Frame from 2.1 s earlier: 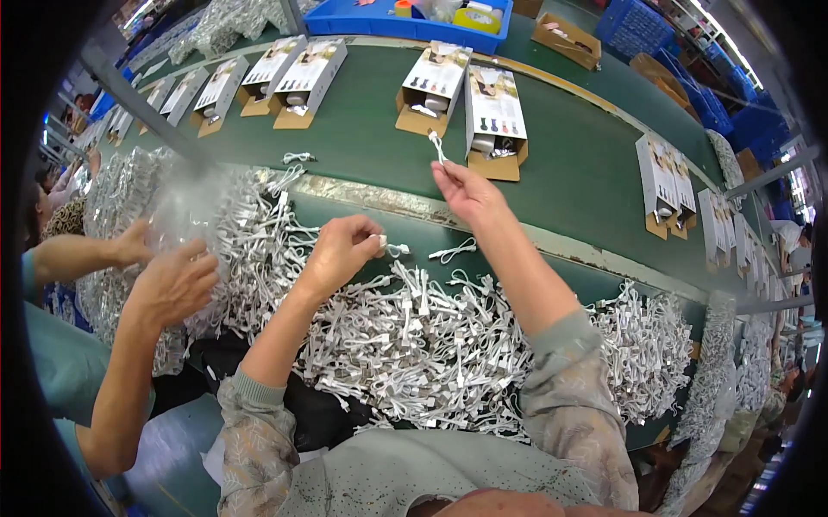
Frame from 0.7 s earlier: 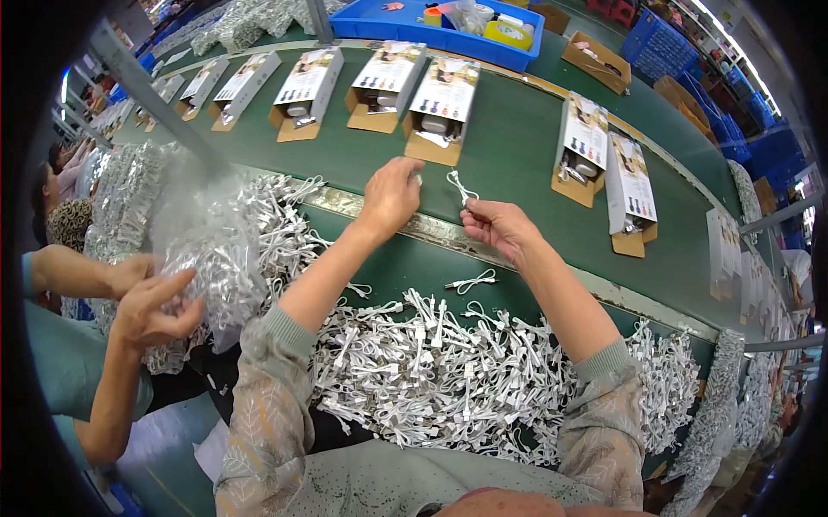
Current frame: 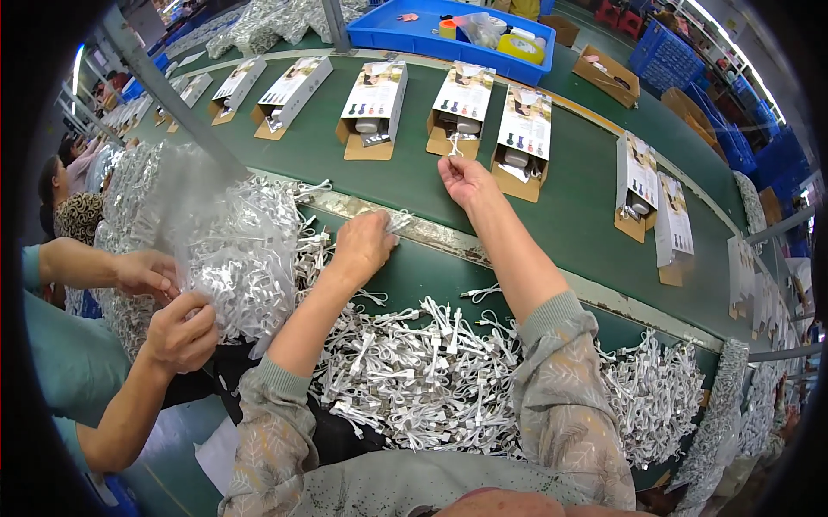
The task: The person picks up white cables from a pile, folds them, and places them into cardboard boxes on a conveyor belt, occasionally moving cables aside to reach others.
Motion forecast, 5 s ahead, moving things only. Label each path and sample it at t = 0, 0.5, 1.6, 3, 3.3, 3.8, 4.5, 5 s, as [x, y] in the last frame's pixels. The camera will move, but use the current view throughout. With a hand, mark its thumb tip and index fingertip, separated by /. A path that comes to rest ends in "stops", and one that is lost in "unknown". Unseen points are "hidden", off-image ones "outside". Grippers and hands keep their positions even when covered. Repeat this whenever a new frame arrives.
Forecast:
folded white cable: [399, 222] [432, 226] [516, 174] hidden hidden hidden hidden hidden
folded white cable: hidden hidden [420, 218] [487, 237] [459, 171] [443, 134] hidden hidden
folded white cable: [481, 293] [481, 293] [481, 293] [481, 293] [441, 262] [441, 259] hidden hidden
folded white cable: hidden hidden hidden [416, 262] [415, 242] [412, 240] [348, 186] [359, 138]
folded white cable: hidden hidden hidden hidden [427, 309] [427, 309] [447, 292] [453, 257]
left hand: [385, 235]/[377, 229] [423, 249]/[417, 245] [412, 232]/[411, 231] [412, 277]/[407, 284] [408, 256]/[406, 264] [408, 253]/[409, 260] [338, 200]/[337, 198] [356, 149]/[353, 152]
right hand: [449, 154]/[449, 156] [444, 197]/[440, 203] [527, 165]/[511, 180] [508, 246]/[502, 244] [464, 192]/[460, 192] [436, 136]/[433, 149] [478, 282]/[477, 271] [468, 263]/[474, 264]

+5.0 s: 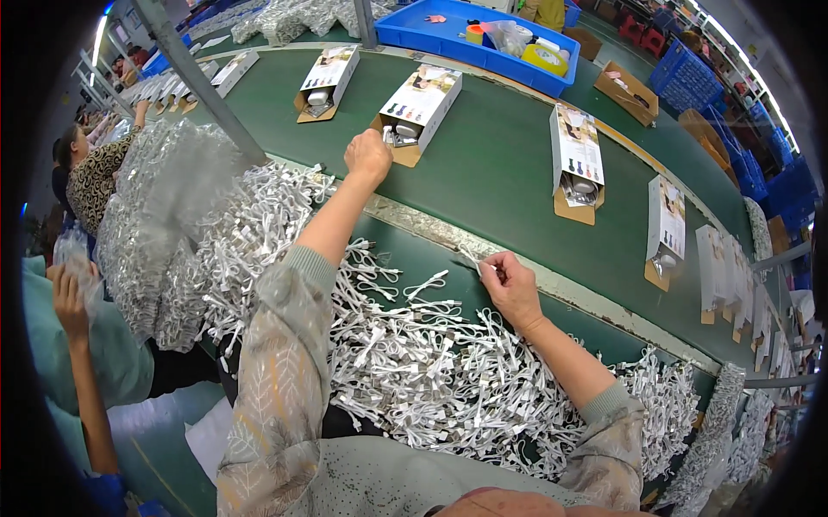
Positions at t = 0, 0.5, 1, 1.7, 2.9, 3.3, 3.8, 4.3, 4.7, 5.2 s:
pile of white cables: [446, 381] [446, 381] [446, 381] [446, 381] [456, 402] [456, 393] [466, 383] [493, 382] stops
folded white cable: [471, 258] [475, 253] [434, 159] hidden hidden hidden hidden hidden hidden hidden
left hand: [384, 145]/[380, 147] [452, 246]/[469, 237] [415, 166]/[410, 168] [460, 217]/[457, 201] [377, 463]/[404, 446] [392, 448]/[411, 436] [401, 435]/[415, 424] [396, 437]/[395, 436] [420, 419]/[418, 416] [491, 285]/[494, 270]
right hand: [484, 267]/[490, 268] [487, 261]/[490, 260] [489, 261]/[490, 255] [487, 265]/[488, 265] [484, 487]/[487, 464] [485, 459]/[488, 442] [510, 461]/[514, 451] [506, 476]/[512, 465] [538, 430]/[540, 423] [571, 312]/[568, 297]

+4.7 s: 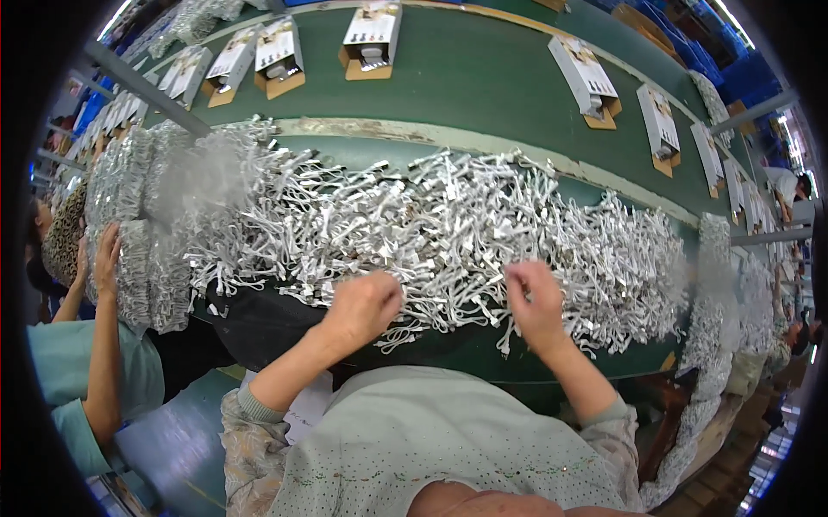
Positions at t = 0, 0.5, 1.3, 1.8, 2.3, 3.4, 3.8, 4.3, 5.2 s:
folded white cable: hidden hidden [389, 75] [431, 76] hidden hidden hidden hidden hidden
folded white cable: hidden hidden [488, 139] [541, 100] [573, 94] hidden hidden hidden hidden
folded white cable: hidden hidden hidden hidden hidden [487, 114] [498, 85] hidden hidden
folded white cable: hidden hidden hidden hidden hidden [443, 138] [423, 113] [462, 79] hidden
folded white cable: hidden hidden hidden hidden hidden hidden [453, 124] [475, 134] [470, 70]
left hand: [393, 297]/[390, 294] [423, 156]/[423, 144] [392, 93]/[388, 98] [436, 87]/[427, 90] [465, 108]/[458, 105] [440, 147]/[435, 147] [424, 110]/[423, 112] [452, 92]/[461, 79] [419, 194]/[414, 190]
right hand: [512, 279]/[510, 269] [510, 165]/[503, 152] [501, 140]/[502, 146] [554, 111]/[552, 113] [585, 108]/[581, 107] [496, 134]/[497, 141] [498, 83]/[497, 90] [487, 125]/[490, 122] [463, 69]/[460, 71]

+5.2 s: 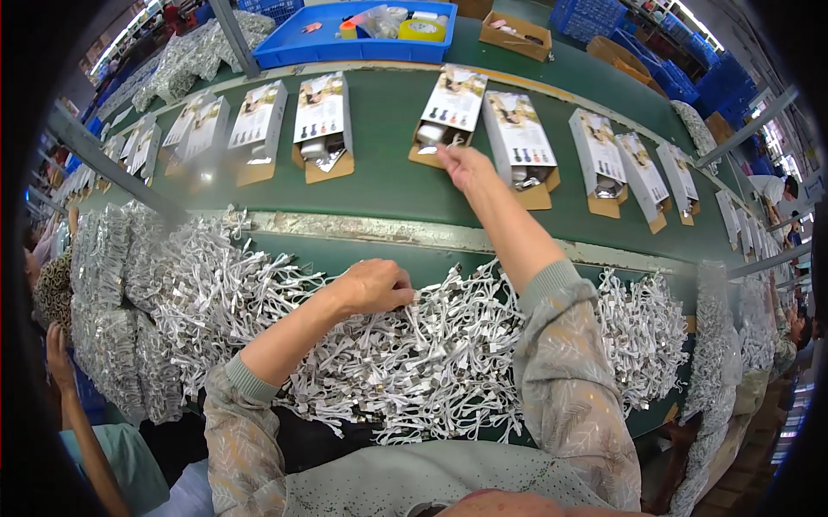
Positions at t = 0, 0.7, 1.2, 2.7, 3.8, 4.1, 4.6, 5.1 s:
folded white cable: [411, 308] [386, 241] [339, 158] hidden hidden hidden hidden hidden
folded white cable: hidden [414, 287] [452, 157] hidden hidden hidden hidden hidden
folded white cable: hidden hidden hidden hidden [365, 277] [359, 174] hidden hidden
folded white cable: hidden hidden hidden hidden [345, 268] [321, 228] [304, 138] hidden
left hand: [406, 300]/[401, 293] [367, 236]/[362, 235] [338, 167]/[332, 165] [316, 170]/[305, 177] [333, 274]/[326, 268] [321, 236]/[317, 240] [303, 146]/[303, 147] [342, 190]/[339, 171]
right hand: [447, 143]/[444, 144] [433, 282]/[433, 278] [452, 164]/[447, 166] [403, 167]/[401, 171] [387, 277]/[392, 274] [373, 185]/[377, 196] [383, 235]/[402, 243] [374, 252]/[386, 250]

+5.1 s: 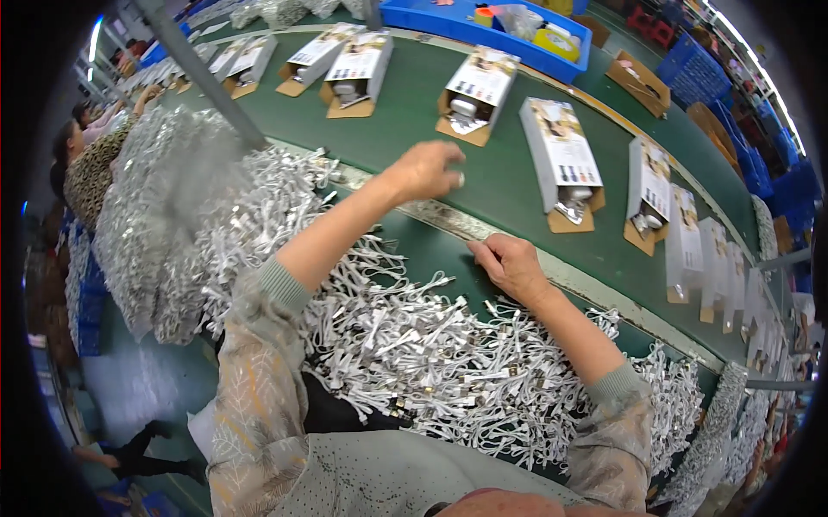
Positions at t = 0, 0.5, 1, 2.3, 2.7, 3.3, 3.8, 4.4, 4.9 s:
folded white cable: hidden [439, 286] [486, 221] hidden hidden hidden hidden hidden hidden
folded white cable: hidden [385, 283] [395, 247] [445, 113] hidden hidden hidden hidden hidden
folded white cable: hidden hidden hidden hidden hidden [465, 227] [481, 163] hidden hidden
folded white cable: hidden hidden hidden hidden hidden [399, 228] [395, 251] [406, 150] [458, 128]
left hand: [453, 181]/[454, 160] [386, 292]/[386, 282] [384, 245]/[383, 237] [436, 116]/[444, 103] [359, 226]/[366, 207] [399, 224]/[394, 221] [399, 231]/[396, 230] [399, 151]/[396, 149] [461, 132]/[456, 137]
right hand: [468, 255]/[478, 257] [462, 299]/[462, 292] [499, 240]/[490, 240] [481, 241]/[493, 259] [429, 242]/[445, 246] [472, 239]/[470, 242] [487, 172]/[485, 180] [495, 245]/[498, 242] [493, 253]/[495, 250]

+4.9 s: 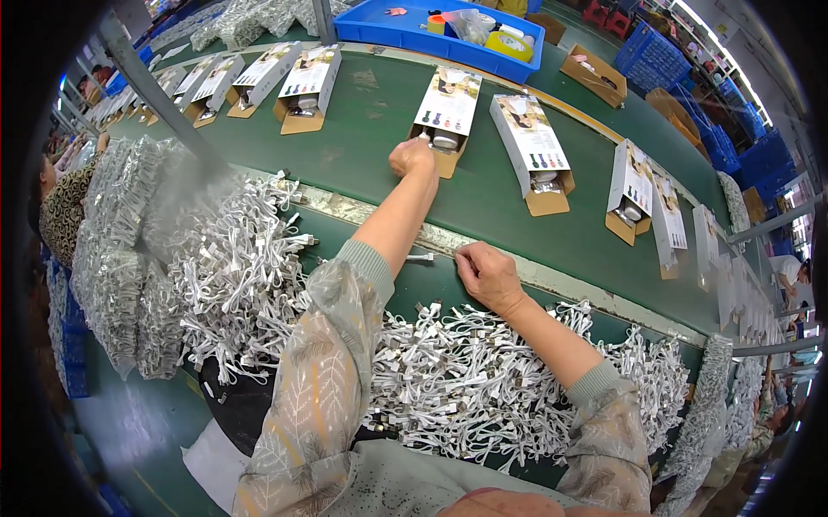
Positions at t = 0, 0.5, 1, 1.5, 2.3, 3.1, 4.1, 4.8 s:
folded white cable: [385, 251] [387, 249] [376, 137] hidden hidden hidden hidden hidden
folded white cable: [419, 258] [419, 258] [419, 258] [419, 258] [398, 121] hidden hidden hidden
folded white cable: hidden hidden hidden hidden [474, 275] [488, 186] hidden hidden
folded white cable: hidden hidden hidden hidden [433, 293] [422, 280] [383, 128] hidden
left hand: [427, 141]/[423, 145] [385, 263]/[371, 258] [373, 149]/[365, 151] [415, 254]/[410, 239] [382, 124]/[379, 122] [404, 288]/[401, 271] [385, 137]/[370, 132] [457, 285]/[467, 268]
right hand: [465, 258]/[468, 256] [467, 255]/[470, 254] [465, 258]/[468, 257] [466, 258]/[469, 258] [470, 280]/[474, 287] [490, 206]/[481, 202] [488, 257]/[496, 261] [502, 288]/[506, 287]

